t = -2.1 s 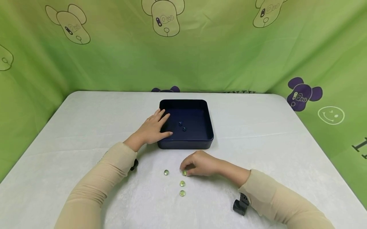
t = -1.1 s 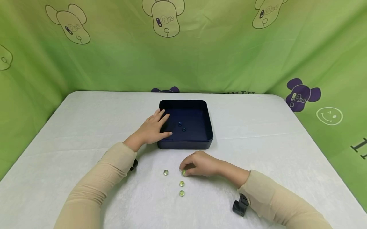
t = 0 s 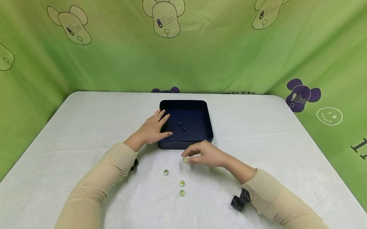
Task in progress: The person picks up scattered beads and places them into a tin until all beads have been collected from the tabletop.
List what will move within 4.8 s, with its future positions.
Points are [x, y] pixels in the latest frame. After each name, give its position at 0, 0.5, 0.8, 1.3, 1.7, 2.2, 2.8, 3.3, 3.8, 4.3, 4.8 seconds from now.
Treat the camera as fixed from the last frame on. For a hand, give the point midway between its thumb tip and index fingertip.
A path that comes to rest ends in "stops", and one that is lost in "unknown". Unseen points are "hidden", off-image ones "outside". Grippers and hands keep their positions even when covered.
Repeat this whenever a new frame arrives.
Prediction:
green glass bead: [185, 160] [187, 151] [187, 145] [188, 138] [189, 132] [189, 127] [186, 122] [186, 121] [186, 122] [186, 124] [187, 126]
right hand: [194, 160] [195, 151] [196, 145] [198, 138] [199, 132] [199, 127] [196, 122] [195, 121] [195, 122] [195, 124] [196, 126]

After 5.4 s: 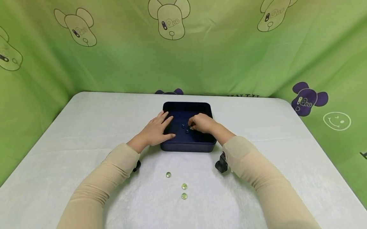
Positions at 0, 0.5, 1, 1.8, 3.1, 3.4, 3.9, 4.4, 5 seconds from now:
right hand: [200, 127] [203, 126] [205, 130] [204, 139] [199, 165] [197, 170] [196, 179] [196, 183] [195, 187]

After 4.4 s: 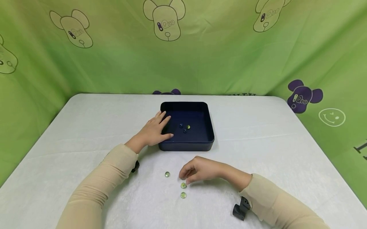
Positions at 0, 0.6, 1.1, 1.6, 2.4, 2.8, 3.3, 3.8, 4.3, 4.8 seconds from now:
green glass bead: [183, 186] [183, 186] [184, 186] [184, 186] [185, 172] [188, 164] [190, 152] [193, 140] [190, 130] [188, 127]
right hand: [193, 181] [192, 185] [193, 188] [193, 187] [194, 172] [196, 164] [199, 152] [202, 140] [200, 131] [198, 127]

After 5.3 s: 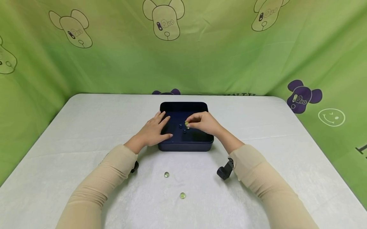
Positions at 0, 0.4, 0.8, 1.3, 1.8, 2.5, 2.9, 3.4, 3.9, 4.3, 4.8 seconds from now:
right hand: [196, 124] [195, 123] [194, 123] [194, 123] [195, 123] [195, 122] [195, 121] [195, 120] [195, 123] [196, 127] [195, 134]

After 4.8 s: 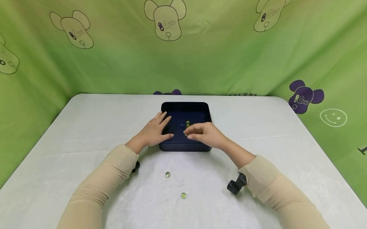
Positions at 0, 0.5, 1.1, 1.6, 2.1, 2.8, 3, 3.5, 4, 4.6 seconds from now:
green glass bead: [183, 196] [183, 196] [183, 196] [183, 196] [183, 196] [184, 196] [185, 196] [184, 196] [184, 191] [187, 178]
right hand: [196, 135] [195, 146] [193, 162] [191, 175] [192, 189] [192, 197] [193, 199] [193, 198] [194, 192] [195, 179]

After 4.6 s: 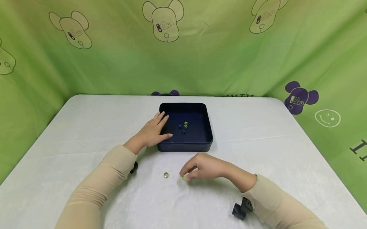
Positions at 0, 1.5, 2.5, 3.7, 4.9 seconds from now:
green glass bead: [185, 177] [188, 138] [183, 125] [178, 128] [178, 132]
right hand: [193, 178] [197, 138] [192, 125] [186, 128] [187, 132]

